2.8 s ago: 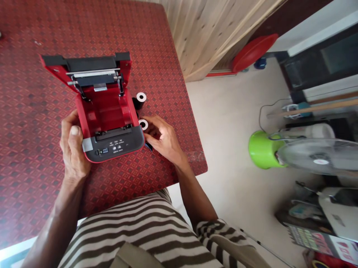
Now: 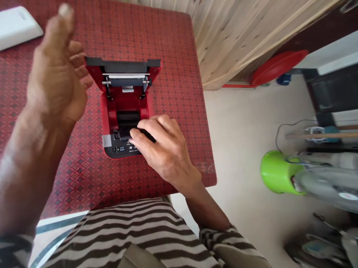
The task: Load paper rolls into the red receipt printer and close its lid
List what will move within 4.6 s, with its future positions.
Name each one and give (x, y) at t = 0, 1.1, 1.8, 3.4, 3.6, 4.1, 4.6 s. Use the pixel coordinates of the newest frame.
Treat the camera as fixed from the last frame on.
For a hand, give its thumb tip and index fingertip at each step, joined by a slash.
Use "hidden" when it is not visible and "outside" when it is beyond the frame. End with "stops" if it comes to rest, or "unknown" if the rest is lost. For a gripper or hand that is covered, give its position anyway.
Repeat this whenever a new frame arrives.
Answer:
red and black receipt printer: (126, 113) (128, 119) (129, 121) (125, 113) (125, 112) (126, 113) (126, 114)
black paper roll with white ends: (128, 120) hidden hidden (121, 117) (122, 115) (159, 104) (159, 107)
right hand: (136, 137)/(132, 135) (136, 141)/(136, 136) (149, 149)/(149, 148) (119, 108)/(120, 114) (128, 117)/(124, 113) (155, 108)/(158, 103) (165, 131)/(163, 125)

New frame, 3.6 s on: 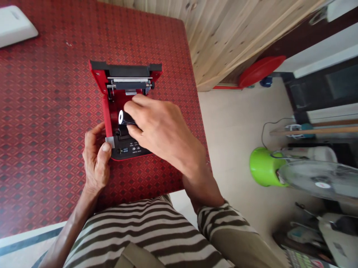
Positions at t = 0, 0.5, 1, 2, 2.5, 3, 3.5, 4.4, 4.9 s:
red and black receipt printer: (128, 114) (129, 115) (129, 116) (129, 115) (127, 114) (130, 114) (132, 118) (132, 122) (131, 122)
black paper roll with white ends: (163, 130) (163, 130) (163, 130) (132, 119) (126, 122) (130, 122) (132, 122) hidden hidden
black paper roll with white ends: (126, 118) (159, 106) stops
right hand: (132, 119)/(127, 115) (155, 110)/(157, 105) (165, 132)/(163, 126) (138, 123)/(128, 120) (125, 113)/(121, 121) (132, 149)/(128, 140) (146, 144)/(137, 145) (153, 139)/(147, 140) (148, 142)/(143, 141)

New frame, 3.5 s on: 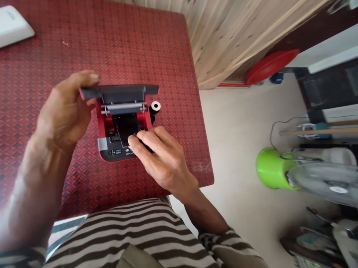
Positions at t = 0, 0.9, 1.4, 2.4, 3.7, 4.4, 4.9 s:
black paper roll with white ends: (126, 123) hidden hidden hidden (118, 117) (164, 135) (186, 139)
left hand: (96, 78)/(99, 83) (110, 129)/(104, 105) (112, 130)/(104, 106) (104, 143)/(103, 123) (101, 145)/(99, 121) stops
right hand: (138, 145)/(129, 147) (145, 141)/(140, 142) (141, 143)/(136, 143) (154, 154)/(157, 145) (116, 117)/(115, 118) (160, 142)/(164, 134) (185, 144)/(183, 136)

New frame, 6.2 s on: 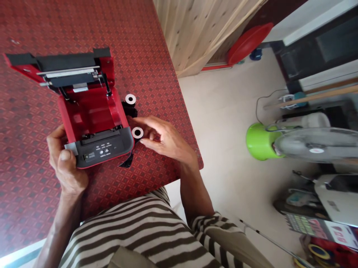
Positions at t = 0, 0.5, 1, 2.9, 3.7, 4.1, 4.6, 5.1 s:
red and black receipt printer: (88, 114) (89, 115) (92, 116) (91, 124) (91, 126) (94, 125) (94, 124) (92, 118)
black paper roll with white ends: (129, 103) (128, 102) (99, 120) (94, 136) hidden hidden hidden (95, 123)
left hand: (65, 152)/(71, 126) (68, 151)/(70, 126) (70, 151)/(69, 127) (52, 100)/(51, 91) (76, 131)/(72, 111) (69, 146)/(67, 122) (74, 148)/(67, 124) (75, 148)/(67, 125)
right hand: (144, 138)/(134, 122) (127, 108)/(123, 96) (103, 128)/(81, 109) (108, 148)/(104, 149) (110, 146)/(103, 143) (121, 153)/(116, 151) (135, 153)/(129, 149) (134, 150)/(127, 147)

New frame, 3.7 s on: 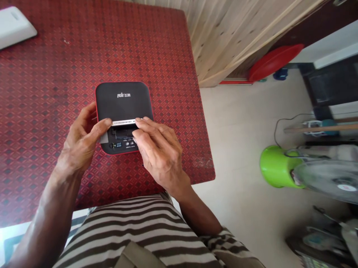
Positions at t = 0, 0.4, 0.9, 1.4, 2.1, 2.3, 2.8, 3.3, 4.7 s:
red and black receipt printer: (124, 118) (126, 117) (127, 117) (125, 112) (121, 109) stops
black paper roll with white ends: (158, 133) (158, 133) (158, 133) (158, 133) (158, 133) (158, 133) (158, 133) (158, 133) (122, 115)
black paper roll with white ends: hidden hidden hidden (126, 116) (120, 113) (118, 112) (163, 95) (151, 96) hidden
left hand: (112, 120)/(108, 103) (104, 132)/(104, 111) (107, 135)/(104, 113) (106, 135)/(103, 114) (101, 140)/(102, 119) (100, 139)/(102, 118) (129, 154)/(105, 116) (130, 152)/(106, 118) (130, 153)/(103, 118)
right hand: (138, 138)/(133, 134) (147, 146)/(145, 143) (159, 148)/(157, 143) (159, 145)/(156, 140) unknown

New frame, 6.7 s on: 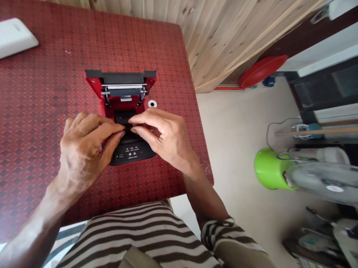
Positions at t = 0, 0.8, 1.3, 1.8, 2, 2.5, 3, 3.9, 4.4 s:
red and black receipt printer: (126, 118) (126, 118) (129, 126) (128, 128) (128, 128) (128, 128) (129, 127) (122, 119) (124, 117)
black paper roll with white ends: (125, 120) (127, 125) (130, 130) hidden hidden hidden hidden (124, 124) (120, 124)
left hand: (122, 134)/(126, 130) (78, 111)/(66, 81) (105, 95)/(102, 88) (114, 131)/(110, 111) (115, 131)/(110, 111) (106, 148)/(104, 125) (108, 145)/(109, 127) (101, 152)/(103, 127) (103, 151)/(103, 127)
right hand: (132, 128)/(127, 127) (136, 147)/(130, 147) (138, 154)/(133, 148) (139, 156)/(133, 148) (139, 156)/(132, 148) (162, 159)/(162, 150) (159, 157)/(161, 145) (121, 123)/(122, 127) (124, 119)/(118, 119)

